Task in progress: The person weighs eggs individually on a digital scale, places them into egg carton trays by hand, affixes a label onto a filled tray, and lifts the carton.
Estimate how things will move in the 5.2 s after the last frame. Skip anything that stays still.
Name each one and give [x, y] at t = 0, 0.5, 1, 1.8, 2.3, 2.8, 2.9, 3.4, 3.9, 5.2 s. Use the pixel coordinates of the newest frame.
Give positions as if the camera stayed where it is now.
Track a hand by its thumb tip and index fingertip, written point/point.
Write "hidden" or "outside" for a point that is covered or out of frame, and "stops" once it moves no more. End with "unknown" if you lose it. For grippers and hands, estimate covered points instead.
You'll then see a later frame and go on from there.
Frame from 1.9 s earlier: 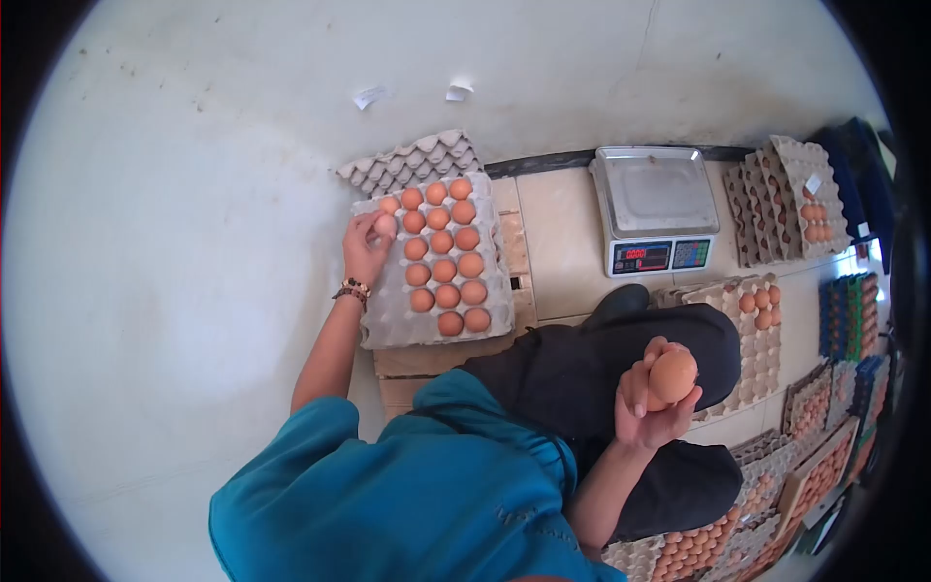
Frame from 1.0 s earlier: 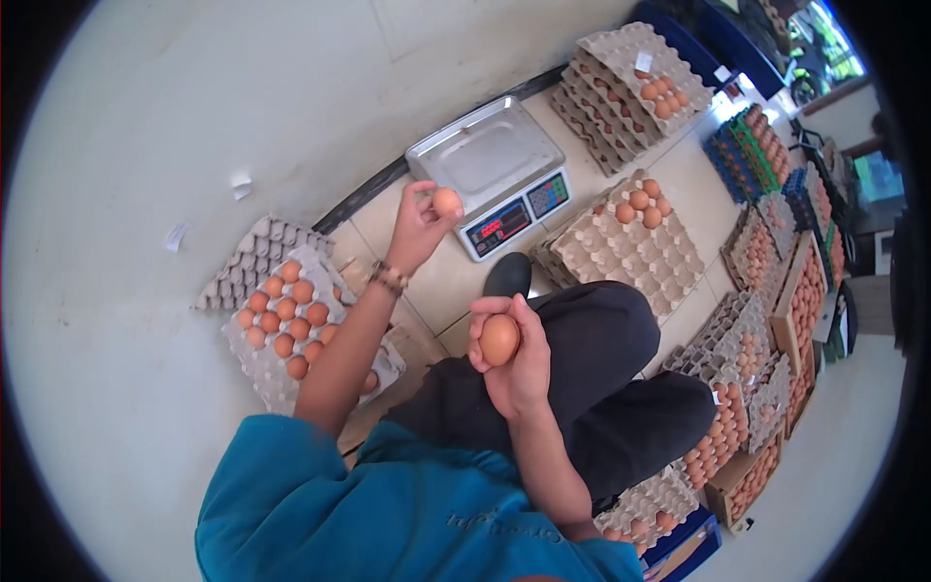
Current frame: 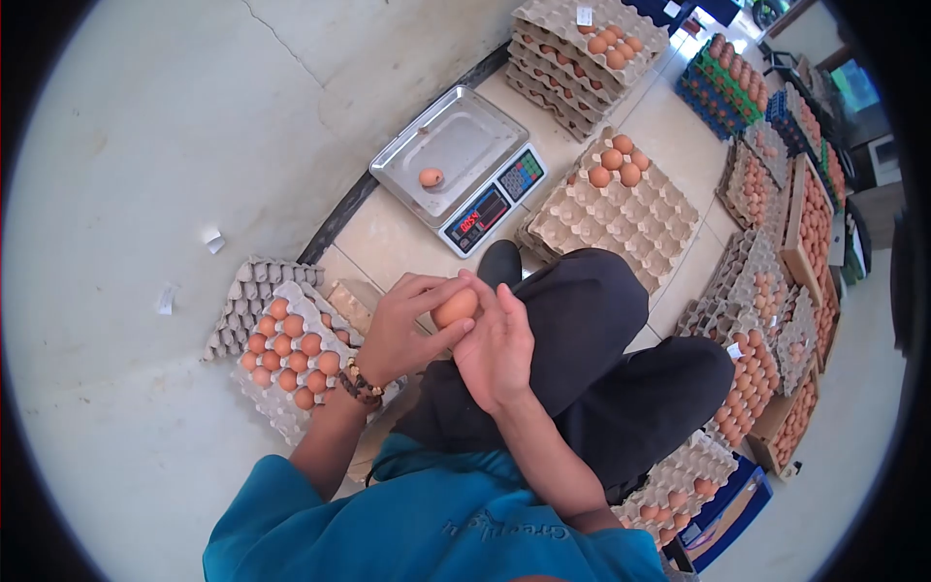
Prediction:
brown egg with a dark spot: [431, 178] [431, 178] [431, 178] [262, 279] [249, 436] [274, 401] hidden hidden hidden [274, 396]
brown egg: [455, 307] [432, 199] [434, 200] [436, 202] [436, 202] [436, 202] [436, 202] hidden hidden [256, 364]
left hand: [462, 324]/[465, 283] [440, 207]/[433, 188] [454, 166]/[440, 147] [282, 284]/[264, 256] [263, 425]/[243, 420] [274, 403]/[265, 393] [261, 387]/[251, 379] [427, 202]/[429, 190] [424, 198]/[424, 185] [255, 361]/[259, 331]
right hand: [506, 287]/[461, 271] [474, 298]/[443, 277] [480, 290]/[441, 278] [462, 307]/[422, 302] [408, 348]/[382, 340] [525, 382]/[488, 367] [692, 415]/[667, 386] [674, 513]/[681, 511] [679, 505]/[679, 506] [737, 506]/[737, 495]

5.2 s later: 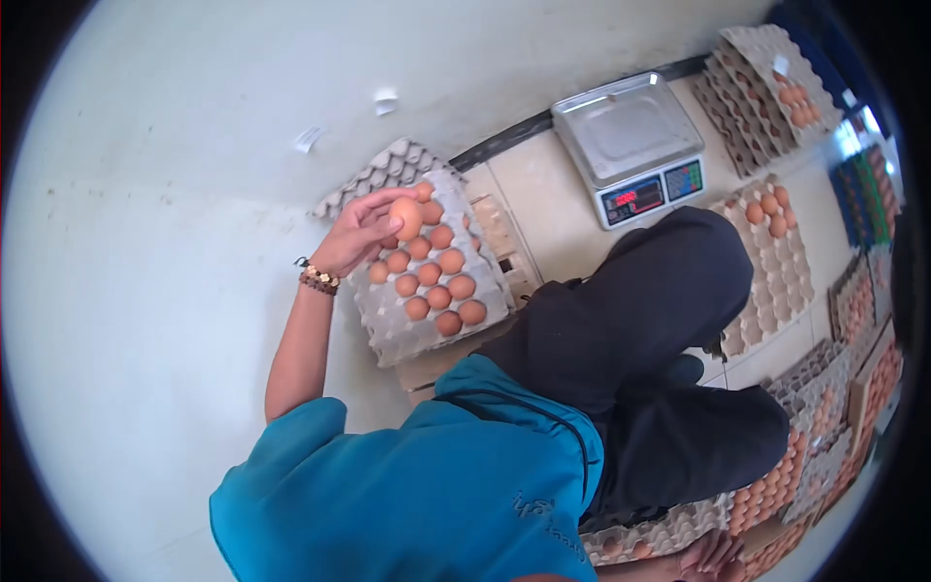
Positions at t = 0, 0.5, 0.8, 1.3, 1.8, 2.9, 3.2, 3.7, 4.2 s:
brown egg: [404, 218] [383, 294] stops
brown egg: hidden [727, 433] [525, 335] [580, 151] [603, 157] hidden hidden [579, 140] [373, 307]
pale brown egg: hidden hidden [572, 343] [634, 293] [650, 264] [614, 134] stops
left hand: [402, 215]/[416, 192] [383, 303]/[380, 285] [487, 291]/[514, 268] [590, 156]/[589, 150] [605, 164]/[610, 141] [618, 140]/[623, 125] [612, 151]/[614, 123] [590, 153]/[587, 131] [380, 310]/[369, 289]
right hand: [728, 577]/[738, 564] [721, 453]/[722, 405] [520, 358]/[545, 320] [602, 267]/[607, 279] [668, 269]/[655, 241] [668, 239]/[639, 206] [675, 242]/[646, 209] [678, 250]/[640, 215] [637, 249]/[588, 224]

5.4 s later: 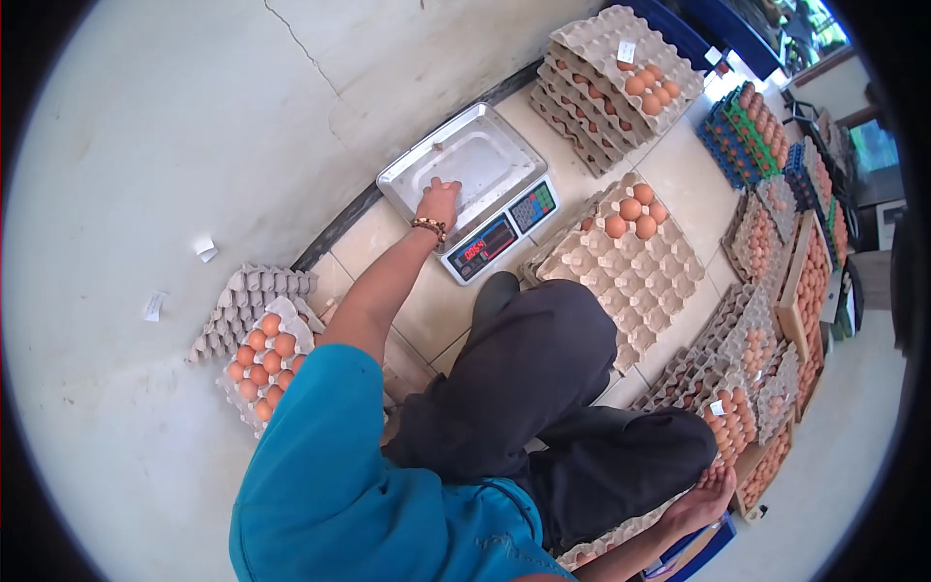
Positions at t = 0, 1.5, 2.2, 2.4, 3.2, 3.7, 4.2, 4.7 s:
pale brown egg: [444, 189] [648, 333] [276, 435] [305, 463] hidden hidden hidden hidden
brown egg: hidden hidden hidden hidden hidden [655, 562] [657, 569] [636, 509]
brown egg: hidden hidden hidden hidden [681, 536] [667, 579] outside [656, 528]
left hand: [451, 204]/[458, 190] [653, 360]/[661, 310] [285, 436]/[267, 422] [320, 468]/[298, 455] [379, 404]/[362, 386] [492, 448]/[461, 418] [545, 444]/[564, 433] [630, 520]/[664, 508]
right hand: [732, 481]/[731, 465] [684, 542]/[693, 536] [666, 526]/[682, 522] [678, 523]/[692, 520] [670, 548]/[682, 548] [678, 576]/[676, 567] [652, 572]/[650, 570] [632, 517]/[643, 503]

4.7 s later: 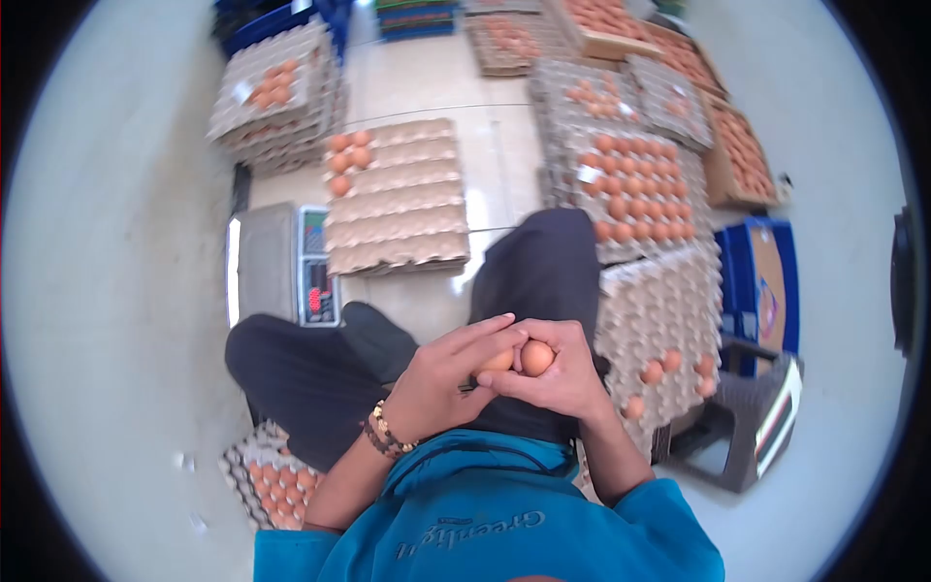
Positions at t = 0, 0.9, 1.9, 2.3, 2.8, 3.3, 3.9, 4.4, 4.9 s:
brown egg: [495, 359] [277, 260] [279, 265] [280, 268] [280, 258] [333, 208] [340, 205] stops
brown egg: [537, 356] [414, 295] [270, 240] [274, 246] [278, 253] stops
pale brown egg: [706, 386] [706, 386] [706, 386] [706, 386] [706, 386] [706, 386] [710, 386] [734, 395] [726, 385]
left hand: [506, 374]/[518, 332] [286, 256]/[276, 256] [283, 240]/[266, 228] [265, 276]/[262, 279] [287, 267]/[279, 253] [339, 214]/[329, 197] [352, 210]/[344, 191] [337, 239]/[328, 215] [383, 267]/[376, 235]
right hand: [492, 371]/[500, 347] [421, 275]/[405, 284] [429, 270]/[401, 273] [437, 269]/[412, 274] [440, 267]/[414, 273] [481, 261]/[449, 260] [717, 392]/[728, 386] [750, 394]/[745, 383] [714, 371]/[719, 362]

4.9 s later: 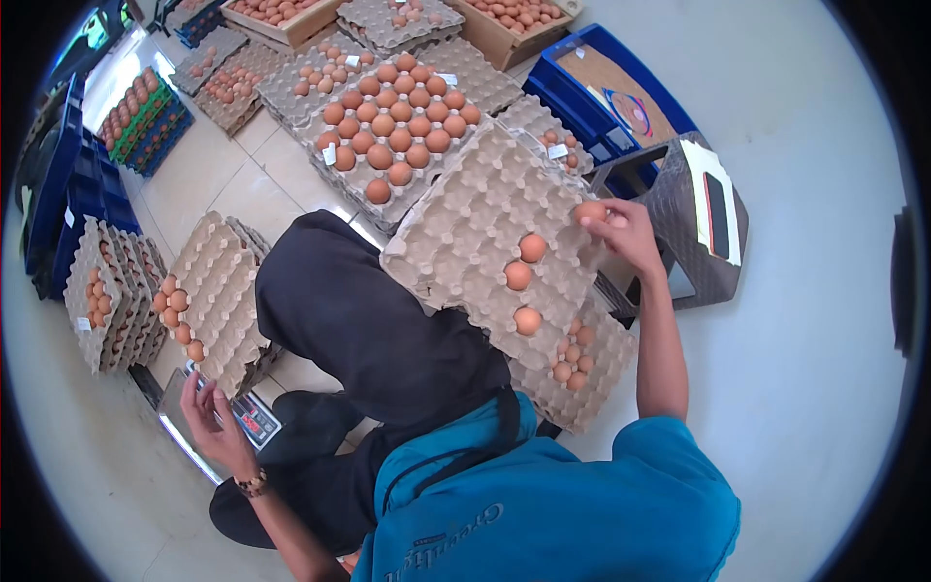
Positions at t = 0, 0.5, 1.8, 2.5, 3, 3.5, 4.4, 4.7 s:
brown egg: [589, 214] [341, 412] hidden [232, 577] outside outside hidden hidden
pale brown egg: [617, 223] [259, 453] [237, 401] [260, 437] [266, 429] [225, 489] [185, 440] [197, 440]
left hand: [216, 392]/[194, 374] [317, 445]/[285, 412] [211, 441]/[208, 448] [237, 566]/[227, 564] outside [311, 561]/[285, 565] [197, 437]/[194, 434] [209, 434]/[203, 438]
right hand: [583, 225]/[588, 209] [293, 450]/[282, 421] [258, 375]/[262, 387] [265, 397]/[260, 397] [266, 389]/[261, 391] [256, 461]/[241, 433] [255, 407]/[248, 394] [253, 383]/[249, 375]

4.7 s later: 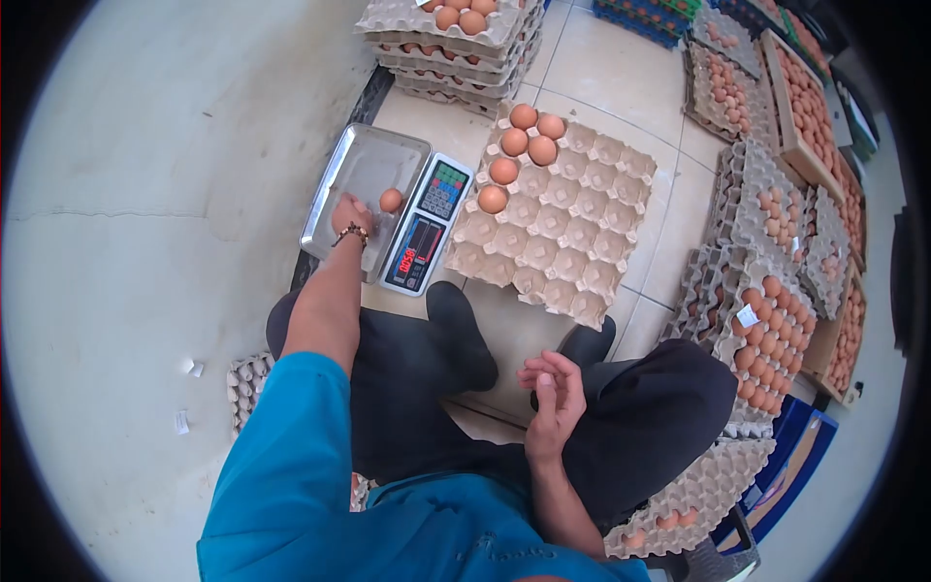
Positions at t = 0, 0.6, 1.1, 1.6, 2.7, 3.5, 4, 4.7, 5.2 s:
brown egg: [391, 201] [398, 199] [528, 173] stops
pale brown egg: [356, 210] [363, 177] stops
brown egg: [688, 517] [688, 517] [688, 517] [688, 517] [681, 560] [568, 448] [444, 457] [258, 466] [265, 458]
brown egg: [668, 519] [668, 519] [668, 519] [668, 519] [678, 539] [483, 413] [421, 460] [263, 478] [265, 474]
left hand: [364, 210]/[355, 202] [404, 208]/[405, 188] [532, 190]/[534, 158] [524, 222]/[532, 208] [565, 371]/[585, 344] [501, 421]/[518, 407] [443, 490]/[425, 454] [258, 466]/[251, 469] [250, 470]/[255, 463]
right hand: [545, 374]/[545, 354] [549, 380]/[548, 360] [636, 478]/[645, 455] [685, 547]/[693, 542] [677, 554]/[679, 543] [630, 454]/[579, 422] [499, 458]/[448, 420] [523, 401]/[489, 394] [541, 392]/[508, 384]

